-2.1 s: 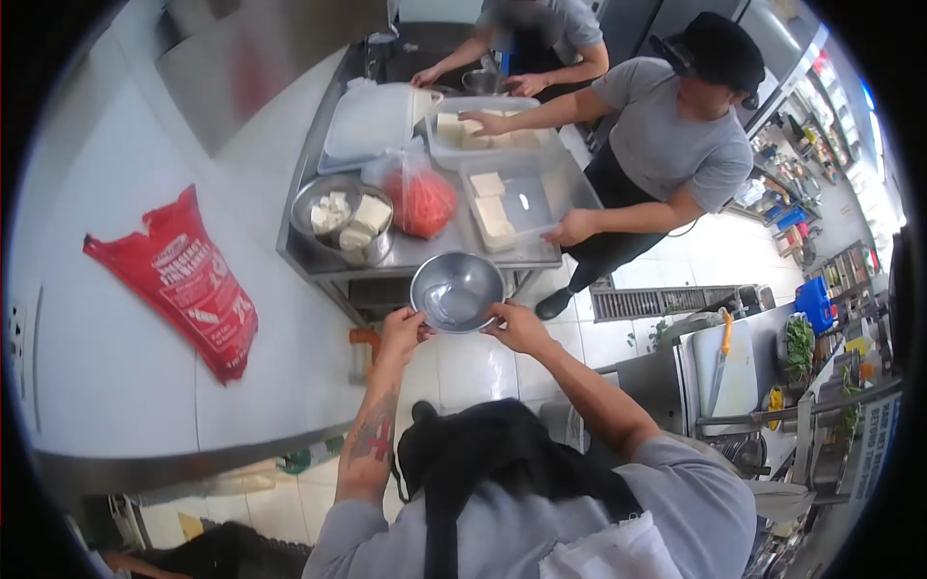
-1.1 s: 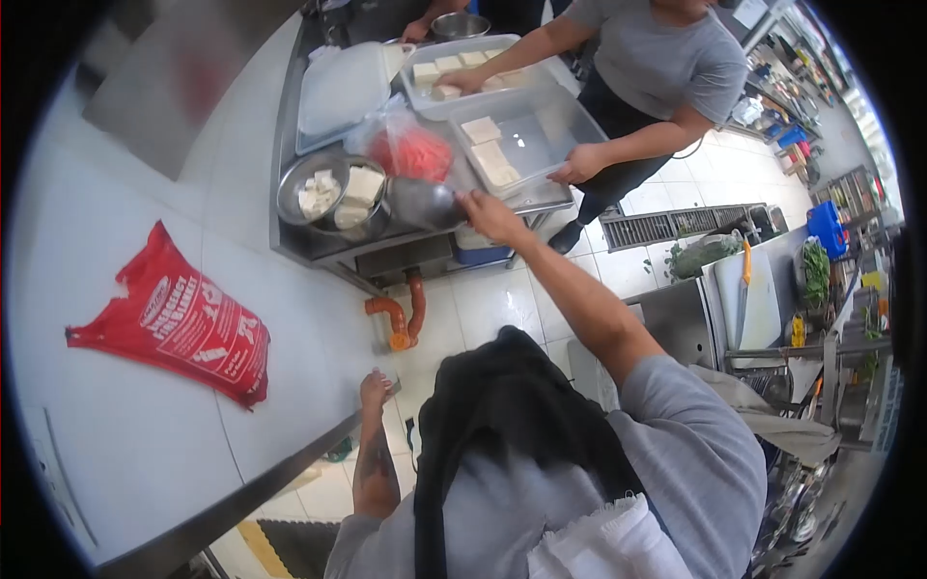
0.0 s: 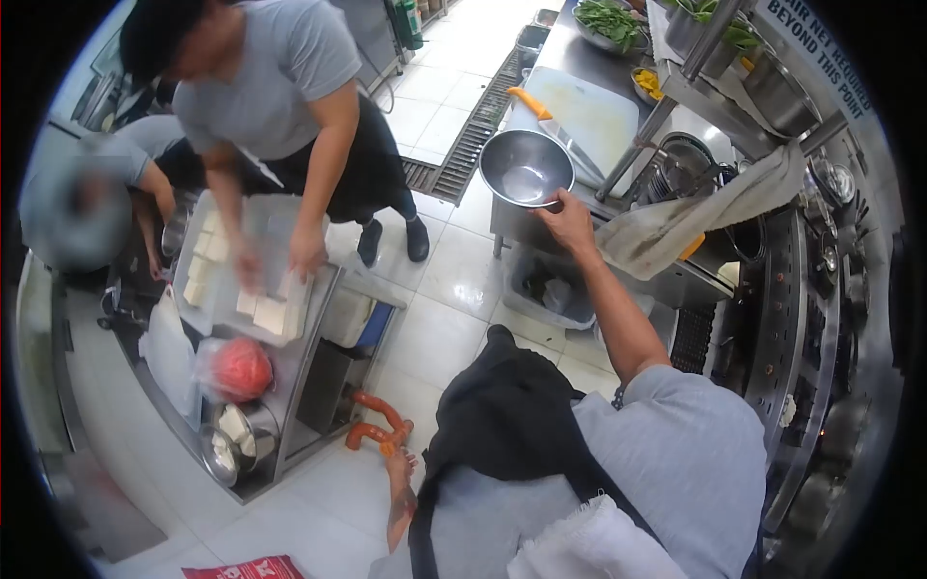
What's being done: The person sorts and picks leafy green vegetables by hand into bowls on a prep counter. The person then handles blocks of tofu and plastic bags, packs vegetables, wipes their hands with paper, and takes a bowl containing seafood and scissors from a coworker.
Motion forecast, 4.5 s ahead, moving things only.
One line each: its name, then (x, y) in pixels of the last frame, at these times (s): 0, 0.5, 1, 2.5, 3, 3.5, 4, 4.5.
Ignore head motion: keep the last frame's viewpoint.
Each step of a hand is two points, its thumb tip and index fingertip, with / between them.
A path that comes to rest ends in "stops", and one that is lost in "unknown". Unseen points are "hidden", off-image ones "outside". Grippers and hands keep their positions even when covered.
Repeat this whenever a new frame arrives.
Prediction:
empty steel mixing bowl: (526, 168) (568, 107) (587, 107) stops
left hand: (401, 440)/(405, 440) (399, 409)/(403, 414) (396, 342)/(395, 338) (288, 274)/(297, 273) (221, 327)/(228, 322) (234, 320)/(242, 315) (235, 317)/(244, 315) (287, 271)/(298, 272)
right hand: (533, 209)/(550, 205) (565, 133)/(574, 135) (512, 165)/(515, 158) (342, 232)/(344, 230) (339, 293)/(342, 282) (437, 305)/(446, 303) (460, 297)/(465, 301) (463, 274)/(471, 272)

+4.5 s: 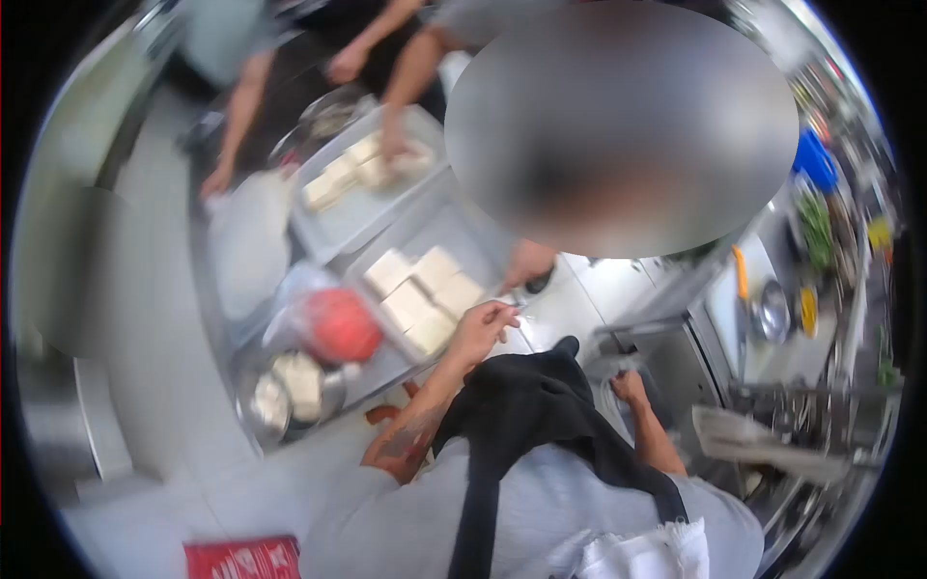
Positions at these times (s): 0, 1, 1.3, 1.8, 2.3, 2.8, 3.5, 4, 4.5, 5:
empty steel mixing bowl: (772, 311) (768, 313) (769, 313) (793, 256) stops
clear plastic bag of leafy greens: (694, 235) (694, 235) (694, 235) (694, 235) (694, 235) (694, 235) (722, 214) (744, 196) (728, 203) (730, 203)
left hand: (511, 309)/(517, 314) (786, 279)/(783, 261) (776, 226)/(771, 225) (752, 194)/(748, 196) (722, 143)/(718, 144) (763, 162)/(759, 166) (727, 202)/(728, 206) (749, 173)/(753, 175) (733, 190)/(735, 192) (736, 179)/(736, 179)
right hand: (611, 379)/(614, 378) (768, 336)/(767, 334) (776, 324)/(780, 341) (790, 271)/(793, 283) (772, 211)/(771, 212) (764, 164)/(763, 165) (726, 208)/(726, 212) (744, 189)/(747, 189) (730, 217)/(730, 217) (730, 209)/(730, 209)

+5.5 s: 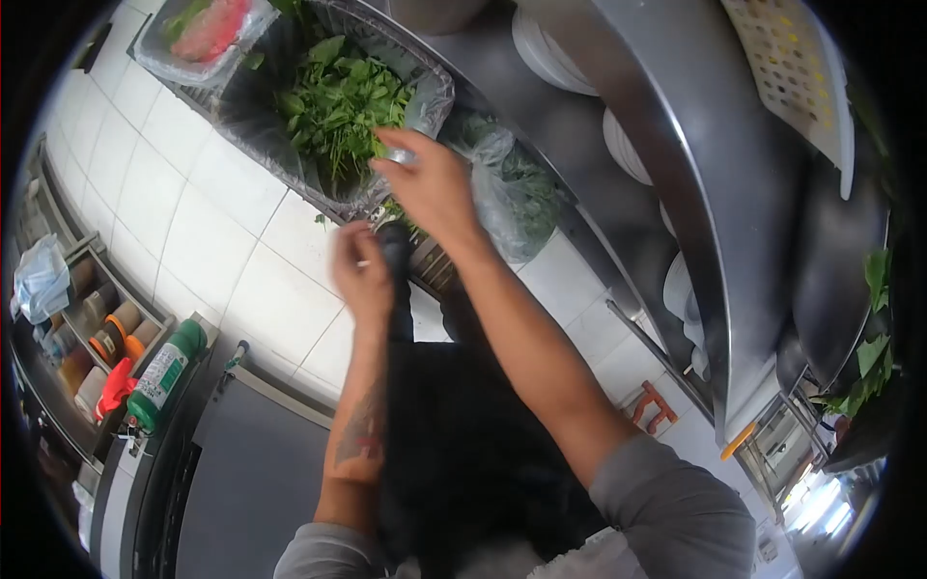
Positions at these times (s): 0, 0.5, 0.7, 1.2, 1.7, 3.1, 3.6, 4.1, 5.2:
clear plastic bag of leafy greens: (503, 185) (503, 185) (484, 185) (484, 176) (510, 351) (469, 266) (481, 194) stops
left hand: (374, 224)/(378, 219) (445, 207)/(440, 201) (348, 153)/(295, 124) (356, 270)/(331, 256) (304, 460)/(294, 455) (281, 462)/(269, 445) (332, 393)/(327, 377) (493, 421)/(489, 396) (453, 479)/(431, 472)
right hand: (386, 169)/(390, 141) (524, 239)/(527, 227) (484, 195)/(489, 178) (477, 192)/(501, 169) (572, 382)/(579, 385) (535, 365)/(538, 347) (576, 431)/(575, 418) (543, 474)/(539, 469) (630, 459)/(632, 446)

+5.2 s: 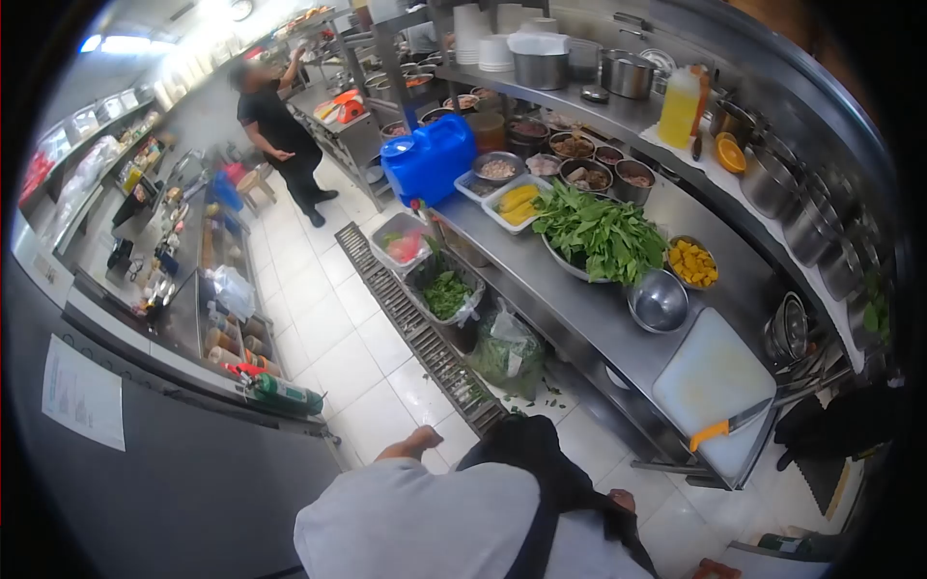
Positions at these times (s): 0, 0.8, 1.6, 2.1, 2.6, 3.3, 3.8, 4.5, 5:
white paper towel: hidden hidden (563, 48) (443, 105) (370, 242) (359, 242) (356, 263) (411, 298) (414, 248)
left hand: (445, 439)/(434, 440) (350, 453)/(347, 451) (348, 306)/(348, 311) (321, 147)/(321, 135) (331, 199)/(342, 199) (325, 202)/(337, 203) (333, 228)/(334, 228) (321, 254)/(324, 260) (331, 269)/(336, 279)
right hand: (606, 496)/(608, 488) (474, 184)/(484, 185) (521, 40)/(537, 37) (354, 85)/(359, 81) (325, 208)/(327, 205) (321, 212)/(316, 193) (334, 224)/(333, 220) (388, 258)/(399, 265) (388, 241)/(402, 238)

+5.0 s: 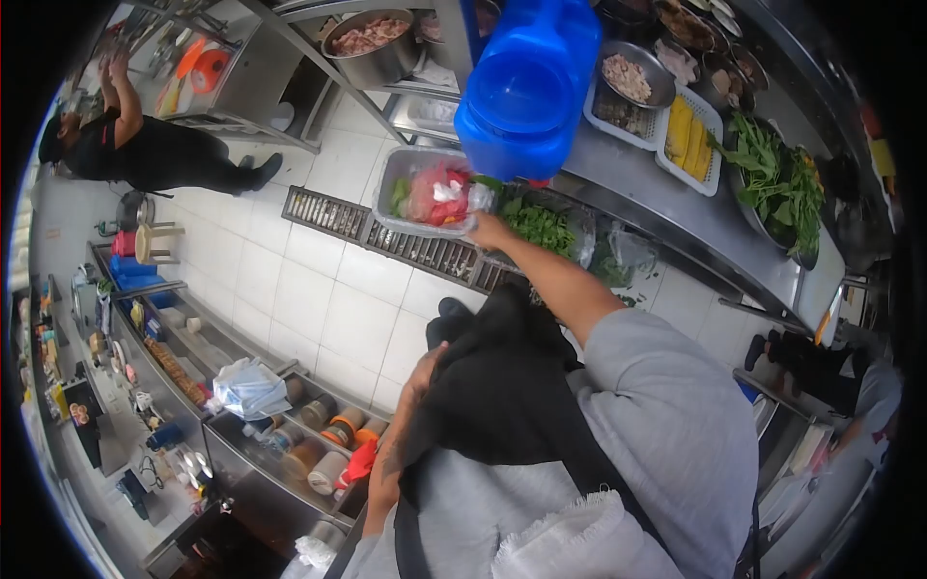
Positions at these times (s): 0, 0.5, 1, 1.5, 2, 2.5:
left hand: (437, 347)/(443, 347) (407, 368)/(403, 363) (452, 242)/(458, 236) (530, 339)/(532, 331) (651, 374)/(647, 373) (692, 354)/(691, 349)
right hand: (467, 235)/(475, 213) (585, 299)/(585, 299) (578, 442)/(574, 441) (592, 459)/(594, 454) (615, 491)/(617, 490) (717, 527)/(712, 514)

